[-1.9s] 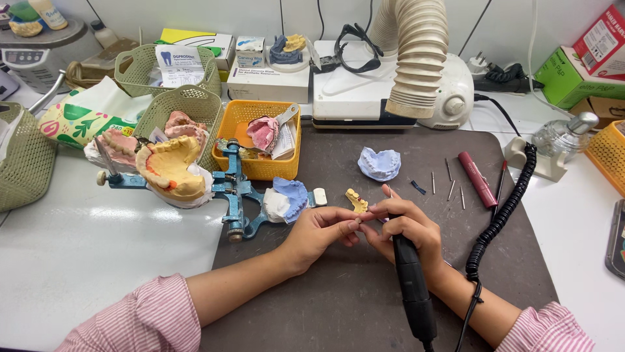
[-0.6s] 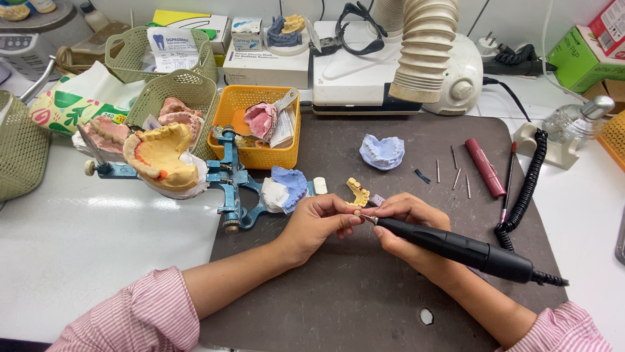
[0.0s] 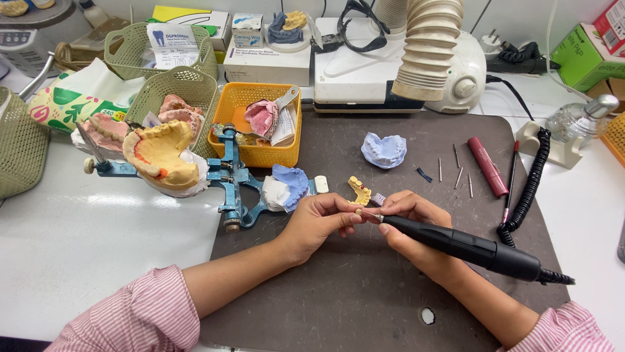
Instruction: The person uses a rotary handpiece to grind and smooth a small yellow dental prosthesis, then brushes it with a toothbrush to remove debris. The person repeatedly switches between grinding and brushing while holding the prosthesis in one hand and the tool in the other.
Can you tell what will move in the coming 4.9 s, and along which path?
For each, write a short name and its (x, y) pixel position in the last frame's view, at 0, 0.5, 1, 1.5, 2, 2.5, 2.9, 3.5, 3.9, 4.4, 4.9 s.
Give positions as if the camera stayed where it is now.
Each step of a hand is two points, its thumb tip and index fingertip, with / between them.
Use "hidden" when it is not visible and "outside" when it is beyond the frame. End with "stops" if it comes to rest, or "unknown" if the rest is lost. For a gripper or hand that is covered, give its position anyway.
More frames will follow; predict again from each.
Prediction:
black rotary handpiece: (459, 245) (455, 245) (455, 246) (454, 245) (455, 245) (455, 245) (454, 246) (453, 246) (458, 241) (515, 181) (558, 135)
right hand: (385, 227)/(385, 212) (382, 228)/(379, 214) (380, 229)/(378, 214) (380, 227)/(378, 212) (379, 227)/(376, 213) (379, 227)/(376, 213) (378, 227)/(376, 213) (378, 227)/(375, 213) (381, 225)/(380, 210) (472, 162)/(464, 175) (520, 136)/(523, 153)

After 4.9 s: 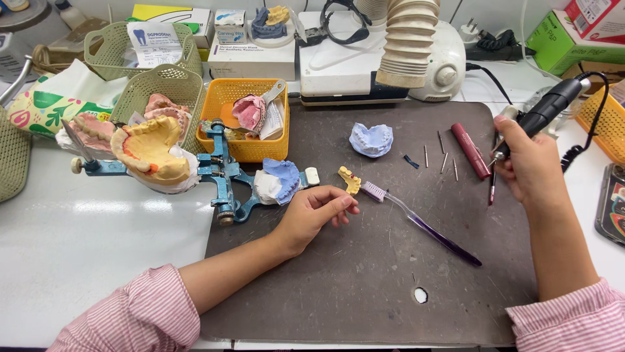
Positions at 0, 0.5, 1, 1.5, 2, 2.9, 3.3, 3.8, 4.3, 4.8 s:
black rotary handpiece: (538, 116) (542, 126) (525, 113) (522, 108) stops
purple toothbrush: (418, 220) (418, 220) (418, 220) (418, 220) (405, 200) (406, 205) (433, 181) (436, 178) (426, 180) (418, 191)
tiny tooth crown: (353, 200) (355, 207) (359, 214) (358, 213) (357, 213) (355, 212) (355, 210) (352, 211) (351, 206) (347, 201)
left hand: (344, 201)/(354, 204) (347, 208)/(355, 211) (353, 214)/(357, 218) (352, 215)/(360, 212) (348, 212)/(357, 211) (349, 214)/(357, 212) (349, 216)/(355, 214) (346, 215)/(353, 213) (344, 211)/(351, 208) (342, 206)/(349, 201)
right hand: (502, 119)/(506, 137) (522, 92)/(514, 104) (493, 90)/(487, 97) (403, 208)/(400, 190) (393, 212)/(375, 191) (400, 214)/(384, 199) (400, 209)/(386, 194) (400, 204)/(388, 189) (400, 204)/(389, 187) (393, 212)/(381, 193)

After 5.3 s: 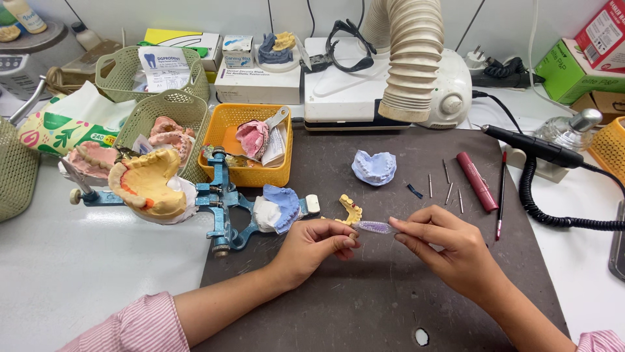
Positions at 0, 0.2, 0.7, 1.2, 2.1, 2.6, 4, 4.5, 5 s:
purple toothbrush: (420, 234) (421, 238) (435, 230) (428, 238) (432, 232) (438, 230) (424, 232) (410, 264) (409, 264)
tiny tooth crown: (353, 236) (352, 237) (351, 236) (353, 256) (357, 259) (356, 261) (360, 249) (367, 260) (366, 259)
left hand: (346, 239)/(354, 236) (345, 237)/(353, 235) (345, 242)/(355, 234) (348, 262)/(358, 251) (351, 265)/(361, 255) (353, 268)/(361, 258) (352, 250)/(360, 252) (358, 262)/(367, 264) (359, 267)/(370, 260)
right hand: (402, 242)/(393, 220) (402, 247)/(389, 225) (406, 229)/(398, 210) (399, 240)/(390, 220) (406, 228)/(399, 210) (410, 223)/(405, 206) (404, 226)/(394, 208) (386, 273)/(374, 254) (378, 275)/(371, 256)

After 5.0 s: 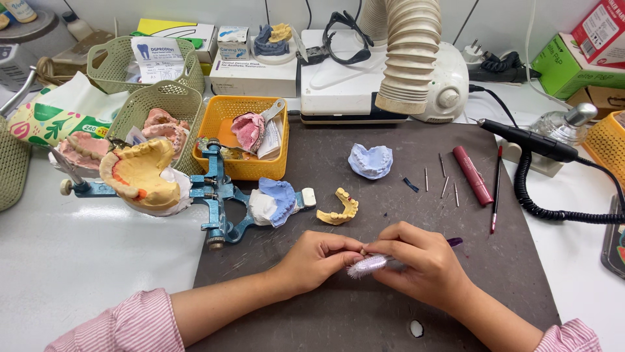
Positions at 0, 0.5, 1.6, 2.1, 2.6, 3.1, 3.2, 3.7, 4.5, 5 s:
purple toothbrush: (406, 254) (407, 260) (420, 237) (424, 245) (430, 246) (443, 221) (429, 228) stops
tiny tooth crown: (363, 250) (361, 253) (357, 248) (358, 247) (360, 250) (360, 244) (361, 244) (361, 241) (360, 219) hidden
small yellow dental arch model: (345, 209) (345, 209) (345, 209) (345, 209) (345, 209) (345, 209) (345, 209) (345, 209) (352, 235) (351, 243)
left hand: (356, 258)/(367, 251) (354, 257)/(367, 249) (352, 251)/(363, 248) (352, 248)/(361, 245) (353, 250)/(362, 247) (354, 248)/(364, 246) (355, 249)/(366, 247) (349, 245)/(353, 235) (339, 238)/(332, 207) (338, 237)/(334, 206)
right hand: (375, 266)/(368, 246) (376, 264)/(366, 249) (400, 237)/(384, 218) (395, 246)/(387, 237) (395, 244)/(391, 236) (403, 216)/(398, 198) (390, 232)/(382, 209) (372, 255)/(369, 241) (368, 231)/(365, 218) (345, 235)/(341, 223)

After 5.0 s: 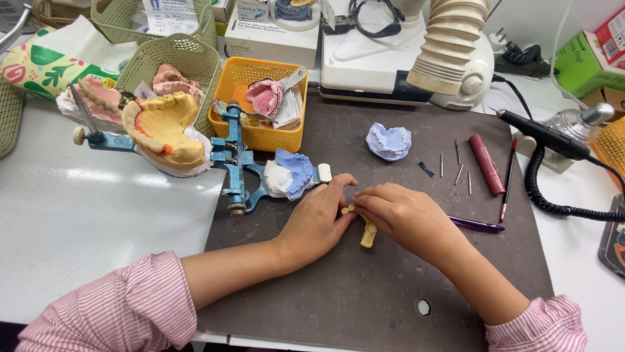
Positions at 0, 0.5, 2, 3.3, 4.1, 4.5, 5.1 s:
tiny tooth crown: hidden hidden hidden (380, 221) (388, 244) stops
small yellow dental arch model: (365, 223) (364, 224) (373, 221) (385, 245) (393, 264) stops
left hand: (352, 216)/(353, 184) (354, 214)/(353, 185) (361, 208)/(370, 189) (366, 237)/(370, 212) (376, 255)/(377, 229) stops
right hand: (361, 215)/(359, 202) (369, 224)/(362, 211) (381, 213)/(368, 204) (403, 247)/(395, 233) (412, 277)/(402, 248) (408, 272)/(400, 246) (408, 272)/(400, 246)

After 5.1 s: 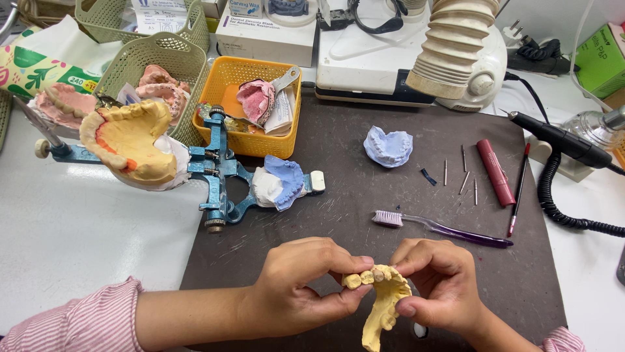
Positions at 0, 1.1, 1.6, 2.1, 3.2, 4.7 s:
tiny tooth crown: (379, 275) (375, 269) (375, 268) (369, 250) (360, 230) (358, 229)
small yellow dental arch model: (385, 299) (385, 298) (388, 298) (375, 275) (364, 247) (357, 249)
left hand: (365, 291)/(365, 265) (363, 287)/(360, 263) (362, 288)/(361, 263) (357, 264)/(355, 244) (349, 240)/(350, 227) (348, 238)/(351, 223)
right hand: (404, 307)/(396, 274) (405, 306)/(397, 274) (411, 307)/(398, 276) (390, 271)/(385, 259) (366, 243)/(366, 219) (365, 237)/(358, 225)

